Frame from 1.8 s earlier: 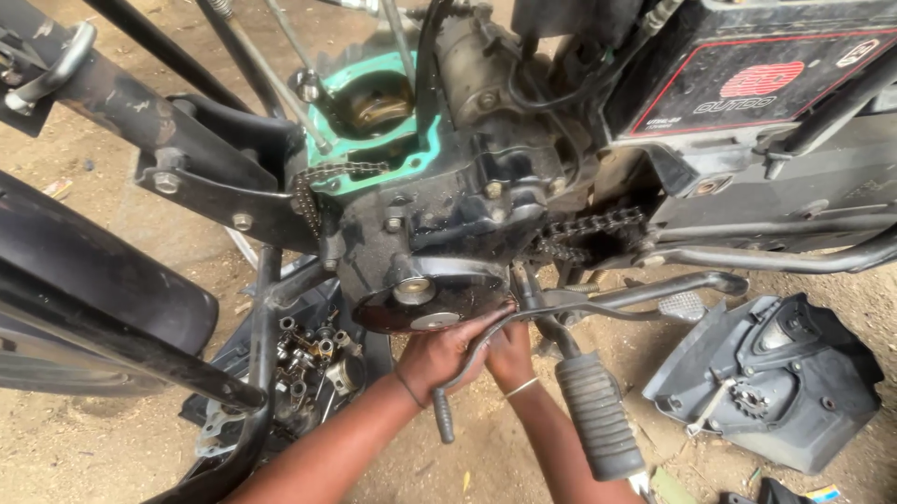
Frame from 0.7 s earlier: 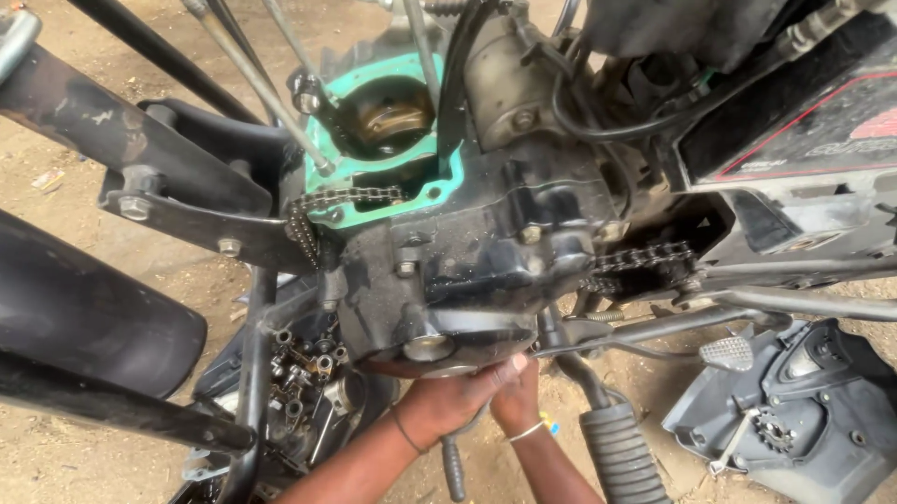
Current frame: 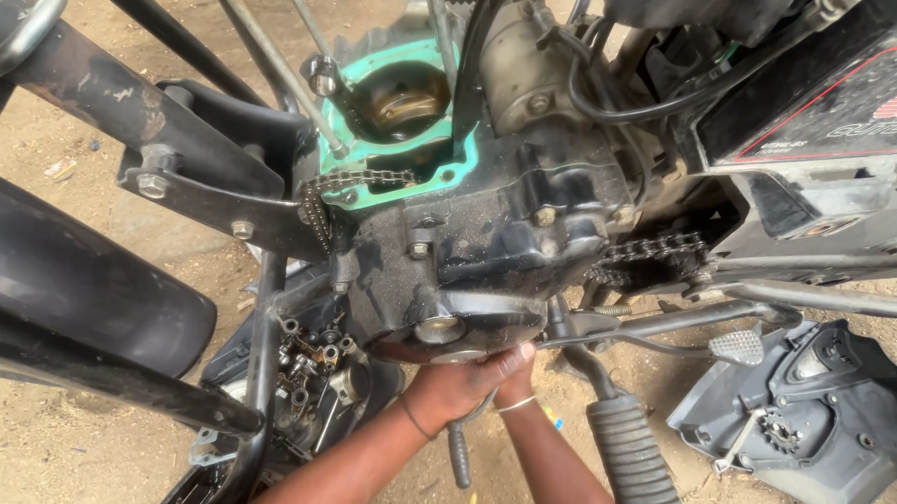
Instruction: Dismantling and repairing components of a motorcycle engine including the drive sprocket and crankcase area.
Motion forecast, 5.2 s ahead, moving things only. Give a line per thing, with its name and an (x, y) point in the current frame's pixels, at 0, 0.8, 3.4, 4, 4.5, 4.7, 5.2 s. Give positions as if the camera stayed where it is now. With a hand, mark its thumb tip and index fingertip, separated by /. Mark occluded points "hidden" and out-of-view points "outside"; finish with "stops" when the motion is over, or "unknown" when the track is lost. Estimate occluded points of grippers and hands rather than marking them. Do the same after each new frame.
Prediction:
small metal spanner: hidden (502, 363) hidden hidden (511, 369) (521, 358) (516, 354)
left hand: (527, 355)/(527, 337) (506, 342)/(515, 341) unknown
right hand: (499, 320)/(490, 314) (483, 340)/(485, 331) (473, 331)/(465, 325) (479, 355)/(473, 343) (497, 352)/(488, 369) (502, 334)/(496, 334) (499, 324)/(483, 316)

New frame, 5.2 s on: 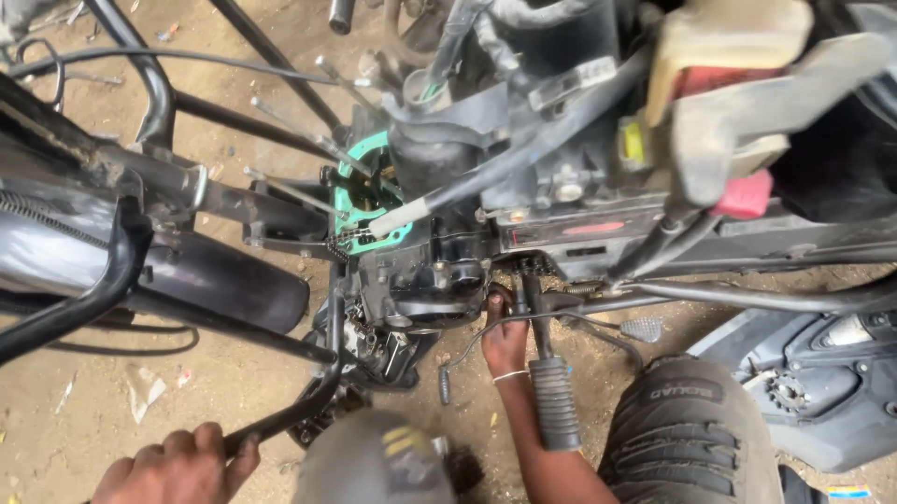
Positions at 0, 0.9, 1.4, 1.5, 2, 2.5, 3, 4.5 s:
small metal spanner: (505, 316) (506, 302) (515, 337) (510, 335) hidden hidden hidden hidden
right hand: (493, 295)/(487, 288) (490, 311)/(488, 329) (515, 324)/(511, 304) (495, 321)/(509, 304) (494, 300)/(495, 307) (506, 304)/(498, 293) (494, 349)/(493, 344) (531, 312)/(522, 294)

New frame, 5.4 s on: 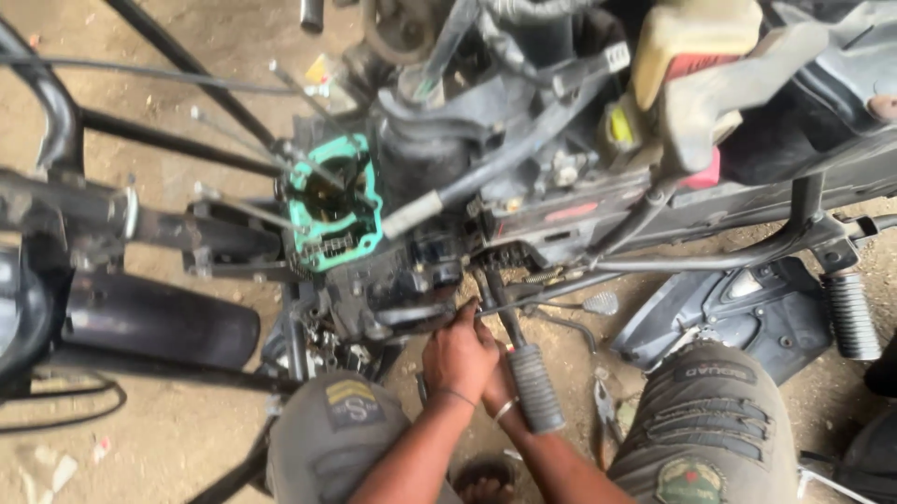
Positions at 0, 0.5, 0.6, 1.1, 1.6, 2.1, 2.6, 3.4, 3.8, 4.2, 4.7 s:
right hand: (462, 348)/(468, 330) (477, 318)/(461, 320) (472, 318)/(456, 311) (492, 300)/(483, 276) (468, 323)/(466, 324) (468, 332)/(460, 321) (470, 320)/(466, 319) (467, 294)/(459, 275) (469, 300)/(460, 285) (463, 308)/(456, 307) (475, 318)/(457, 306)

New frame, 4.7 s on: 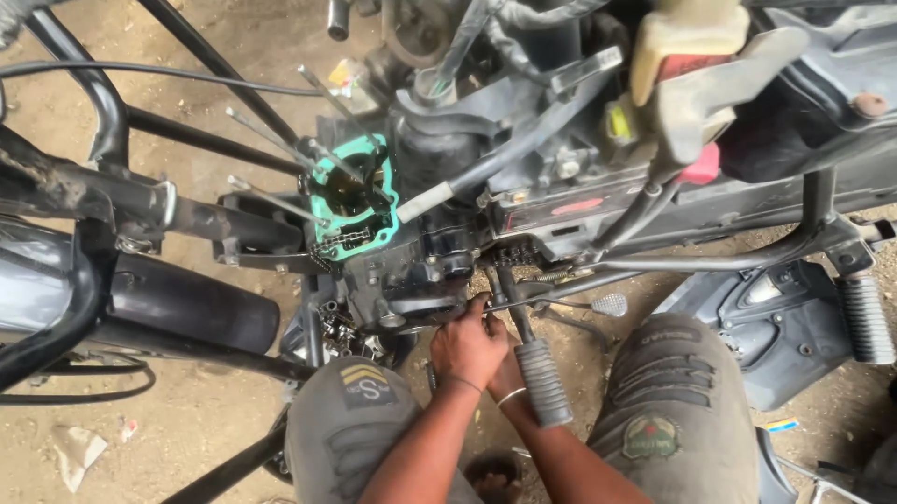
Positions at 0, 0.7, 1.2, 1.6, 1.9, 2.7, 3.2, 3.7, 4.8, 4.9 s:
right hand: (486, 317)/(468, 305) (497, 303)/(486, 288) (509, 285)/(492, 275) (536, 235)/(514, 222) (507, 279)/(482, 268) (488, 303)/(480, 293) (490, 308)/(481, 292) (493, 297)/(484, 283) (496, 297)/(480, 306) (493, 301)/(478, 303)

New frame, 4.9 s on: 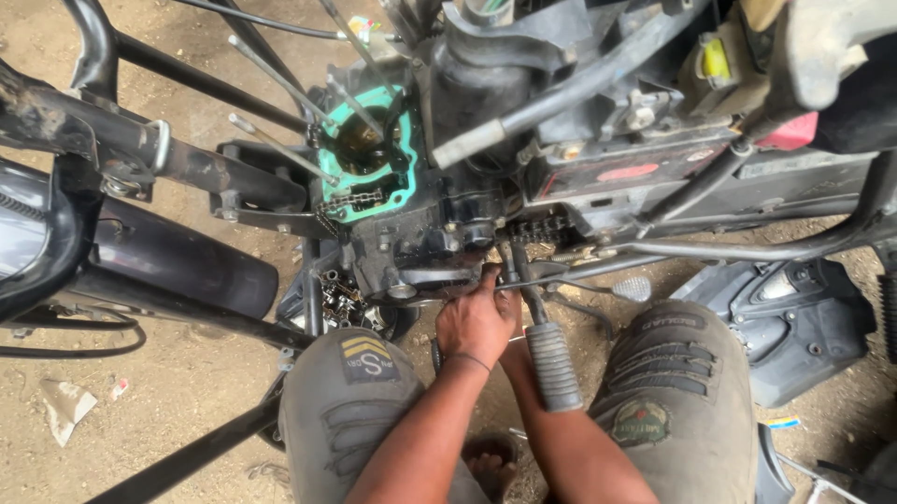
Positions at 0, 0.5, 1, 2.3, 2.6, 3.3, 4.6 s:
right hand: (500, 290)/(485, 291) (509, 289)/(485, 267) (501, 293)/(485, 274) (494, 306)/(488, 302) (498, 300)/(488, 296) (500, 288)/(492, 281) (505, 280)/(494, 281)

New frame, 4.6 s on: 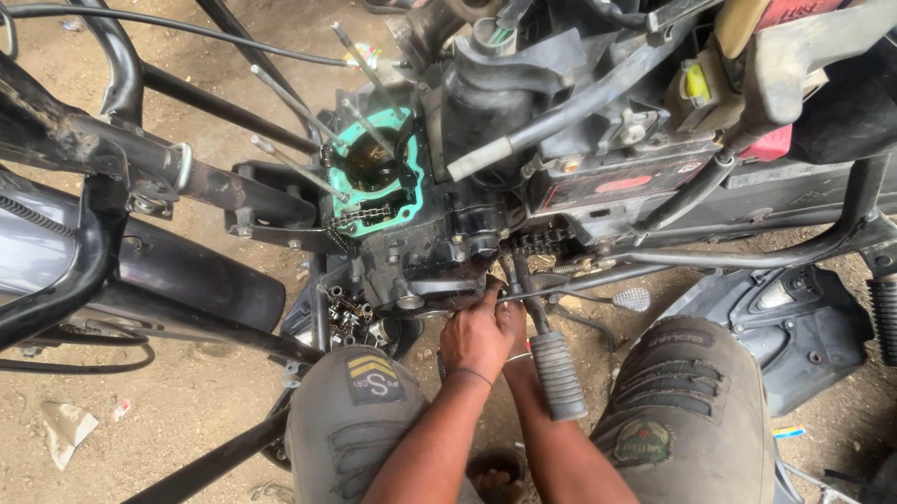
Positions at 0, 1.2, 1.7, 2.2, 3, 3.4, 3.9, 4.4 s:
right hand: (499, 296)/(488, 297) (497, 305)/(485, 305) (496, 304)/(490, 309) (492, 295)/(494, 279) (487, 316)/(488, 307) (494, 309)/(484, 306) (480, 295)/(474, 286) (480, 295)/(478, 292)

